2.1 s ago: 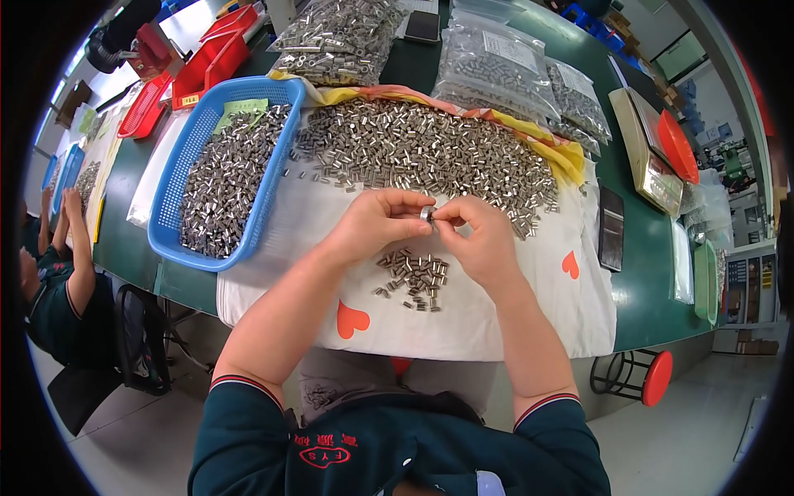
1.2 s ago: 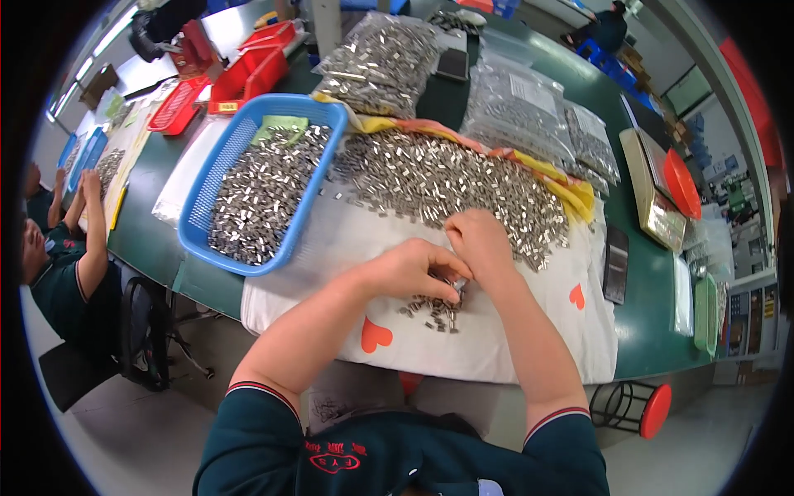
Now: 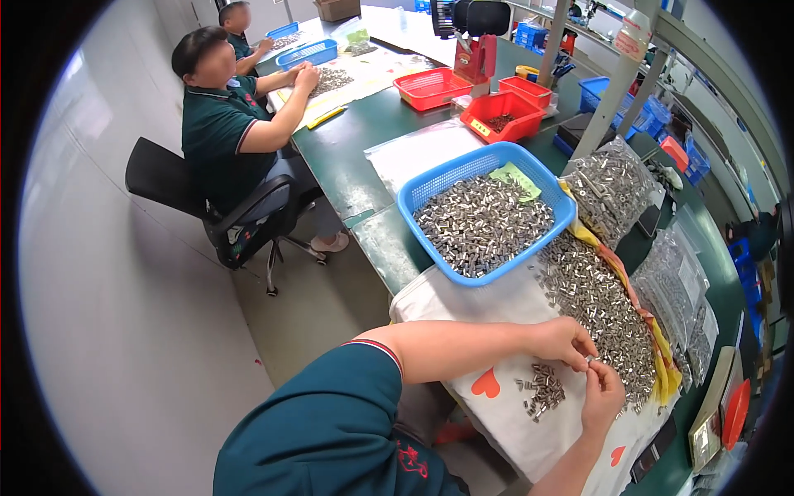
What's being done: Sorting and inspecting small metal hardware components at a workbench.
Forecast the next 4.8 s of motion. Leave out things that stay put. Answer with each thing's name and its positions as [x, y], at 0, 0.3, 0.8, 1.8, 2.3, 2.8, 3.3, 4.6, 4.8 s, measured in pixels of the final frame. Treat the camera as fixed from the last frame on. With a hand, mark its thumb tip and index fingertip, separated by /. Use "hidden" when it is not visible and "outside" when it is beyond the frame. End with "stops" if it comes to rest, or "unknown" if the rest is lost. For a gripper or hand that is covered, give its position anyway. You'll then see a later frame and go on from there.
round steel ring gauge: [589, 360] [587, 390] [563, 394] [555, 413] [566, 391] [577, 365] stops
left hand: [580, 370]/[591, 358] [575, 394]/[589, 383] [552, 400]/[568, 391] [542, 417]/[560, 410] [555, 400]/[569, 392] [572, 372]/[584, 361] stops
right hand: [588, 374]/[592, 371] [594, 389]/[599, 388] [598, 370]/[601, 369] [592, 375]/[594, 373] [597, 377]/[599, 369] [582, 374]/[590, 367] [582, 373]/[588, 369] [590, 372]/[592, 369] [582, 373]/[584, 368]

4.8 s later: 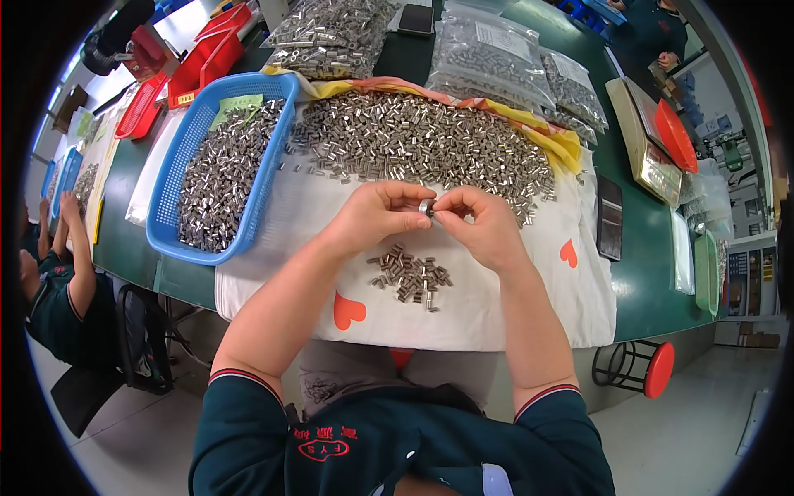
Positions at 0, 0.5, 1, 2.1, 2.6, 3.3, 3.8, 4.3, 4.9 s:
round steel ring gauge: [426, 207] [429, 224] [430, 223] [429, 212] [436, 243] [427, 208] [433, 193] [433, 250] [459, 223]
small steel sleeve: hidden hidden hidden hidden [453, 193] [435, 209] [438, 197] hidden hidden
left hand: [426, 220]/[432, 195] [429, 241]/[435, 216] [428, 242]/[437, 219] [427, 223]/[433, 199] [431, 259]/[441, 234] [426, 220]/[432, 196] [430, 205]/[436, 181] [427, 271]/[441, 244] [445, 247]/[453, 220]
right hand: [440, 216]/[439, 209] [448, 219]/[452, 210] [461, 198]/[460, 196] [444, 218]/[445, 211] [459, 198]/[462, 194] [444, 214]/[444, 208] [443, 203]/[444, 196] [495, 202]/[496, 198] [498, 203]/[501, 196]

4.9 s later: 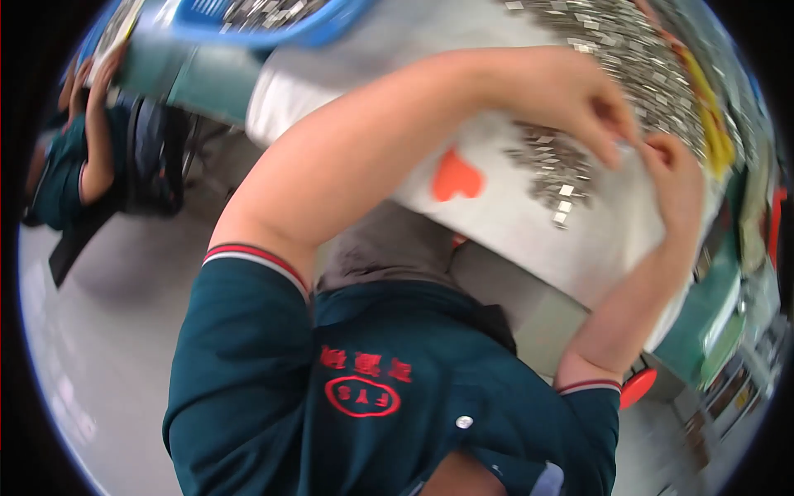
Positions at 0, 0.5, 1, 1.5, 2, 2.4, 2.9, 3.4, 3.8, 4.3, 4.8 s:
round steel ring gauge: [624, 148] [628, 132] [613, 143] [629, 125] [602, 113] [614, 94] [618, 144] [591, 149] [593, 136] [597, 109] [594, 115]
small steel sleeve: hidden hidden hidden hidden hidden hidden hidden [626, 132] [619, 121] [605, 118] [600, 122]
left hand: [600, 164]/[612, 139] [611, 161]/[615, 136] [601, 170]/[613, 144] [623, 147]/[631, 120] [594, 124]/[607, 104] [610, 111]/[615, 88] [602, 165]/[618, 143] [573, 165]/[596, 144] [585, 160]/[601, 136] [594, 123]/[604, 100] [590, 133]/[603, 114]
right hand: [640, 148]/[643, 142] [648, 139]/[650, 136] [632, 153]/[635, 152] [641, 141]/[644, 138] [610, 134]/[612, 125] [620, 123]/[625, 109] [622, 157]/[633, 130] [635, 142]/[635, 136] [627, 134]/[625, 128] [608, 129]/[610, 119] [607, 137]/[608, 131]

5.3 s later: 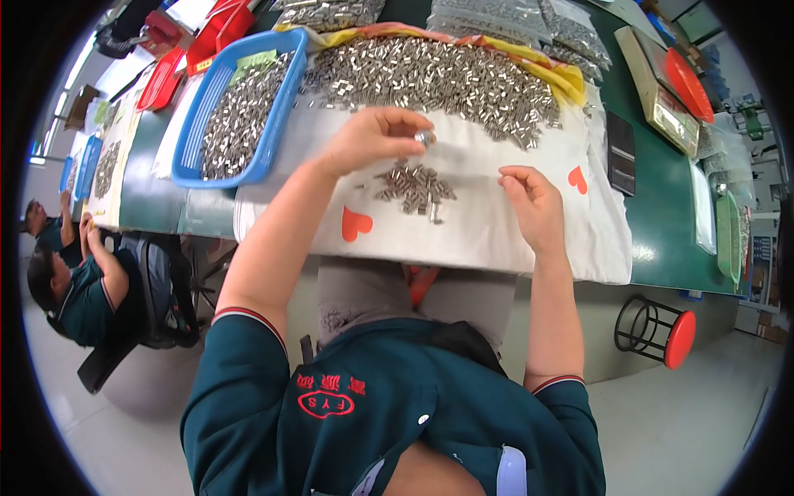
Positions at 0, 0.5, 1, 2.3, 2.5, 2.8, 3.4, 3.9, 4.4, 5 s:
round steel ring gauge: [424, 136] [259, 257] [275, 297] [387, 102] [419, 114] [428, 158] [441, 140] [419, 131] [427, 131] [428, 130]
small steel sleeve: hidden hidden hidden hidden hidden hidden hidden [444, 119] [432, 133] [429, 132]
left hand: [418, 147]/[427, 128] [252, 261]/[254, 240] [266, 303]/[263, 288] [384, 109]/[396, 96] [418, 126]/[425, 109] [425, 169]/[435, 148] [438, 157]/[449, 142] [421, 144]/[432, 125] stops
right hand: [505, 181]/[500, 174] [491, 187]/[488, 179] [492, 198]/[488, 185] [568, 220]/[569, 213] [541, 177]/[540, 170] [443, 114]/[443, 110] [453, 122]/[453, 115] [450, 124]/[451, 113] [438, 141]/[439, 131] [439, 137]/[442, 130]

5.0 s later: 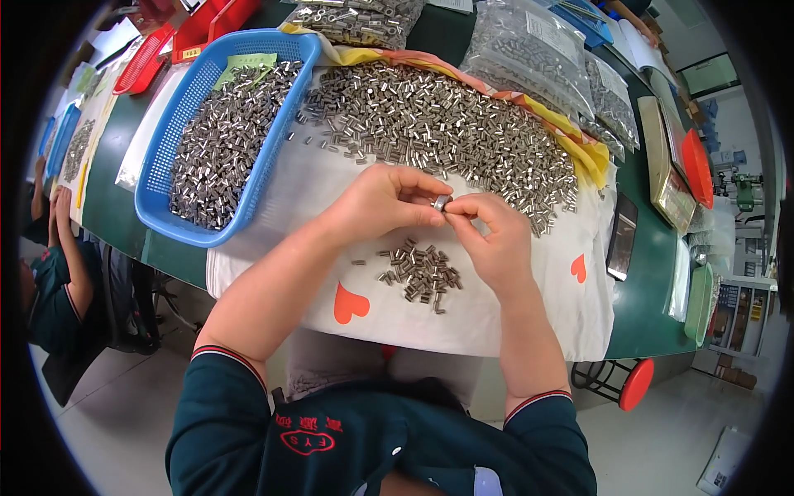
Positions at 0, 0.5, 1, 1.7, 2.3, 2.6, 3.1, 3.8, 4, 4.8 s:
round steel ring gauge: [442, 203] [443, 242] [261, 332] [266, 410] hidden hidden hidden [419, 220] [423, 203] [428, 241]
left hand: [438, 220]/[444, 194] [435, 259]/[446, 234] [266, 362]/[269, 314] [253, 389]/[265, 397] [331, 481]/[334, 471] [324, 479]/[323, 471] [289, 449]/[284, 447] [415, 228]/[428, 221] [415, 212]/[435, 199] [419, 246]/[440, 236]
right hand: [455, 218]/[461, 211] [475, 205]/[477, 198] [511, 162]/[513, 150] [589, 229]/[595, 215] [582, 261]/[585, 250] [575, 276]/[578, 266] [564, 264]/[566, 256] [453, 200]/[454, 192] [464, 195]/[464, 191] [450, 189]/[454, 191]

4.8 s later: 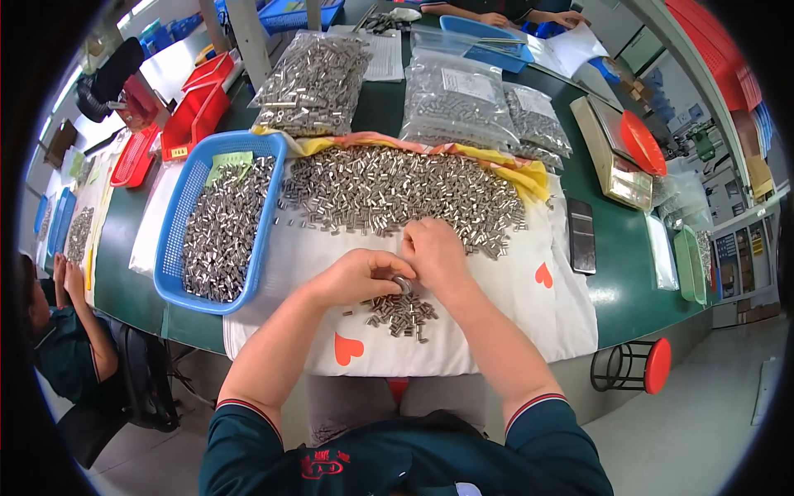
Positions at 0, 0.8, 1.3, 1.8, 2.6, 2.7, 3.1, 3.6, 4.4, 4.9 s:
round steel ring gauge: [402, 285] [407, 247] [407, 246] [407, 249] [411, 256] [414, 261] [421, 293] [416, 274] [410, 244] [419, 280]
left hand: [395, 291]/[410, 278] [393, 255]/[406, 230] [398, 254]/[408, 229] [402, 260]/[411, 237] [404, 265]/[414, 245] [407, 270]/[418, 250] [411, 306]/[425, 283] [407, 290]/[420, 266] [406, 257]/[408, 237] [408, 294]/[420, 273]
right hand: [411, 240]/[415, 240] [414, 262]/[412, 258] [423, 251]/[422, 243] [419, 255]/[420, 249] [421, 260]/[423, 253] [423, 261]/[426, 255] [435, 233]/[438, 227] [432, 240]/[434, 235] [418, 253]/[418, 245] [430, 256]/[434, 246]

